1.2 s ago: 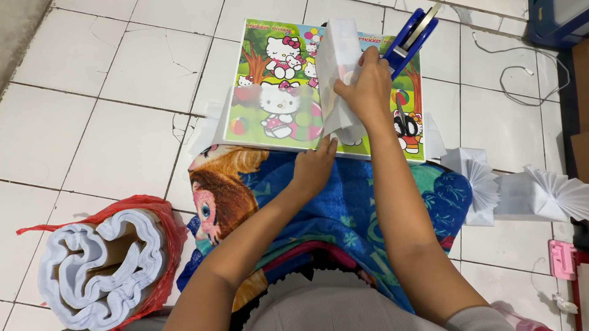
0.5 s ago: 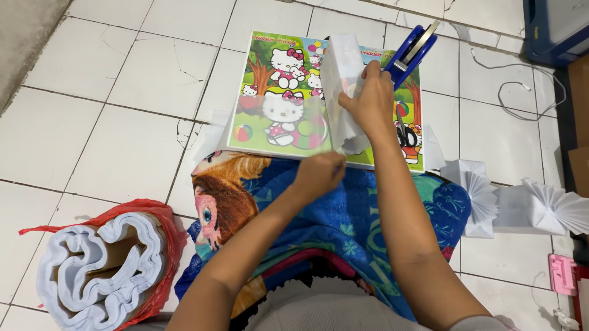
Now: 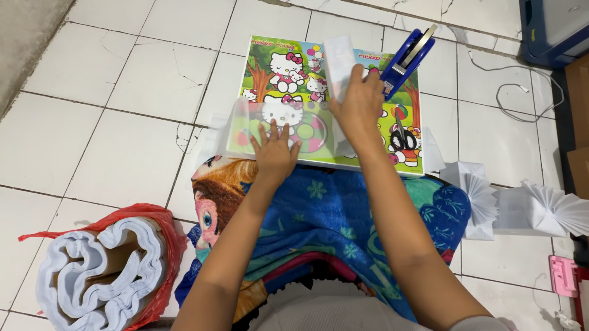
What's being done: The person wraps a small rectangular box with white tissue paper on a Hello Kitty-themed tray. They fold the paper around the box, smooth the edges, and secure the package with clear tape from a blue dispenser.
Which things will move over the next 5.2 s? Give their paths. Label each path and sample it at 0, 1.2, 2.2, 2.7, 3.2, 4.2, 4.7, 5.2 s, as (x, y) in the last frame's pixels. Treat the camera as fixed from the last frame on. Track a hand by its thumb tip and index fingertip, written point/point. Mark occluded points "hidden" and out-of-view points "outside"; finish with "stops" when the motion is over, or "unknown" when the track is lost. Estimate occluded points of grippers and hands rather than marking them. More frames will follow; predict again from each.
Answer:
small box wrapped in white tissue: (342, 81) (316, 107) (323, 102) (322, 107) (324, 108) (343, 94) (315, 104) (315, 103)
translucent white tissue strip: (281, 127) (259, 128) (260, 127) (260, 127) (260, 128) (271, 127) (259, 126) (255, 127)
left hand: (299, 143)/(285, 124) (299, 123)/(291, 119) (305, 105)/(294, 99) (308, 113)/(294, 103) (304, 116)/(300, 104) (310, 118)/(312, 111) (300, 106)/(301, 104) (294, 111)/(288, 101)
right hand: (333, 101)/(357, 69) (334, 107)/(333, 109) (356, 98)/(346, 100) (349, 93)/(342, 107) (346, 108)/(352, 94) (330, 96)/(363, 55) (313, 82)/(329, 65) (339, 110)/(343, 116)

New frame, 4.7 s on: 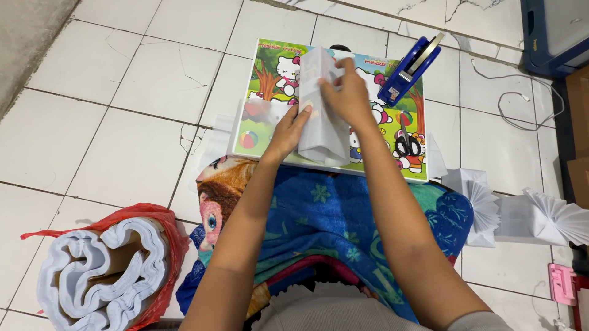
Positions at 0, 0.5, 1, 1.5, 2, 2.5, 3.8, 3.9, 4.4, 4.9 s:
small box wrapped in white tissue: (322, 106) (322, 105) (332, 114) (337, 113) (350, 103) (343, 88) (322, 104) (327, 104) (329, 89) (324, 115)
translucent white tissue strip: (267, 127) (263, 127) (271, 124) (273, 122) (285, 126) (295, 127) (320, 126) (325, 128) (341, 114) (332, 136)
left hand: (308, 107)/(308, 106) (302, 112)/(295, 103) (321, 125)/(309, 110) (326, 122)/(316, 112) (336, 126)/(320, 117) (317, 110)/(313, 103) (300, 121)/(292, 119) (304, 125)/(297, 123) (313, 108)/(311, 108) (305, 124)/(296, 118)
right hand: (321, 84)/(338, 67) (346, 113)/(349, 118) (355, 118)/(356, 126) (359, 116)/(369, 117) (354, 100)/(380, 86) (325, 103)/(352, 72) (341, 119)/(347, 116) (341, 120)/(354, 112) (339, 131)/(351, 98) (313, 146)/(323, 128)

